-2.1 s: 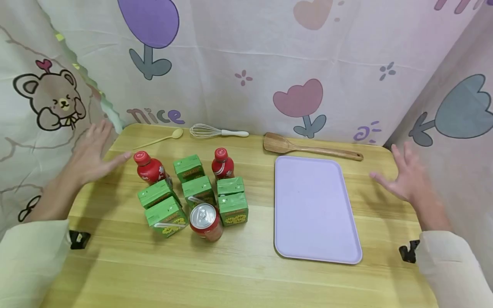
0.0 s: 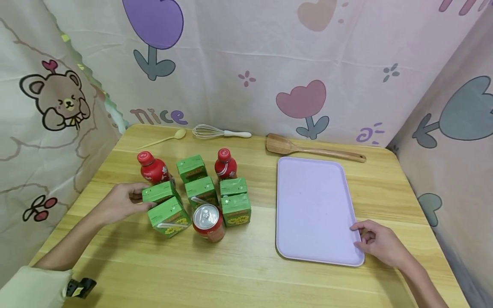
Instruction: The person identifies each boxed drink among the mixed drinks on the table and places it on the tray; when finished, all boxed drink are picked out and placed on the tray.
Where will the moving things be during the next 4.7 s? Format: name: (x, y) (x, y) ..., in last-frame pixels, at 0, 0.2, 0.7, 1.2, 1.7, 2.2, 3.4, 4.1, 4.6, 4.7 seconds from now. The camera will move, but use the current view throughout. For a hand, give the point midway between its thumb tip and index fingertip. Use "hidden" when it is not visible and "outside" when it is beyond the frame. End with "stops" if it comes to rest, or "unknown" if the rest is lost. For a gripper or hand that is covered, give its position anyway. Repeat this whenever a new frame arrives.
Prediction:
green drink carton: (160, 194) (160, 193) (159, 190) (156, 185) (169, 159) (210, 139) (322, 141) (341, 159) (335, 162) (333, 163)
left hand: (148, 199) (148, 198) (144, 191) (142, 182) (151, 154) (198, 131) (320, 132) (340, 153) (332, 153) (332, 155)

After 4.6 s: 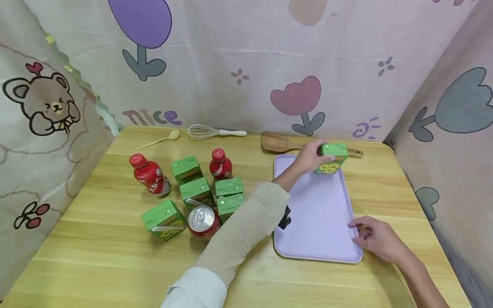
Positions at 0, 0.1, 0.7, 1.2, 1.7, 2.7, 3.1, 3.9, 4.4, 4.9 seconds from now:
left hand: (328, 150) (328, 151) (330, 150) (335, 145) (355, 133) (227, 132) (189, 146) (185, 164) stops

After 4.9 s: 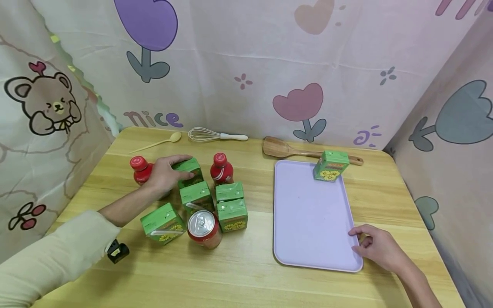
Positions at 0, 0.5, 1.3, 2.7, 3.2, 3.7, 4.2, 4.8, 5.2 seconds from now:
green drink carton: (190, 171) (188, 168) (187, 142) (264, 131) (289, 147) (298, 153) (300, 165) stops
left hand: (186, 165) (184, 156) (180, 125) (267, 116) (293, 134) (302, 142) (305, 156) stops

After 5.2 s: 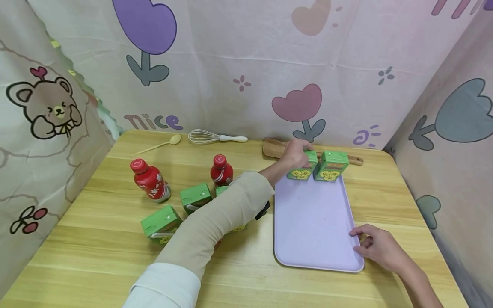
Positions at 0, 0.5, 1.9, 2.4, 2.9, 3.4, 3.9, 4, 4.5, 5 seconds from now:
green drink carton: (196, 197) (196, 197) (196, 197) (196, 197) (195, 200) (196, 200) (198, 199) (197, 198) (195, 194) (190, 184)
left hand: (308, 157) (317, 150) (219, 172) (190, 194) (189, 198) (191, 197) (192, 194) (192, 193) (189, 186) (185, 175)

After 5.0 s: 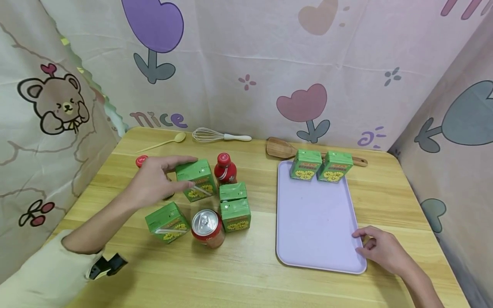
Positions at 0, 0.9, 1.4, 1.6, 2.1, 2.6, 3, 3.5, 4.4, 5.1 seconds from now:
green drink carton: (196, 181) (231, 170) (275, 171) (293, 175) (315, 180) (336, 183) (339, 188) stops
left hand: (190, 173) (225, 161) (273, 162) (292, 166) (320, 173) (341, 178) (344, 183) (344, 181) (349, 167) (223, 141)

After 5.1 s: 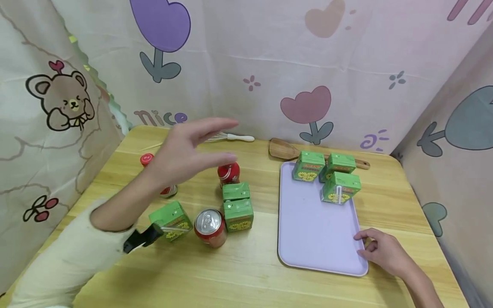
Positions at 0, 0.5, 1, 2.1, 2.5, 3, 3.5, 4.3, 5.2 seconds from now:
green drink carton: (172, 222) (172, 222) (173, 219) (174, 214) (173, 203) (184, 189) (209, 172) (286, 164) (319, 179)
left hand: (230, 140) (170, 184) (171, 208) (167, 205) (165, 192) (175, 180) (202, 161) (286, 148) (327, 172)

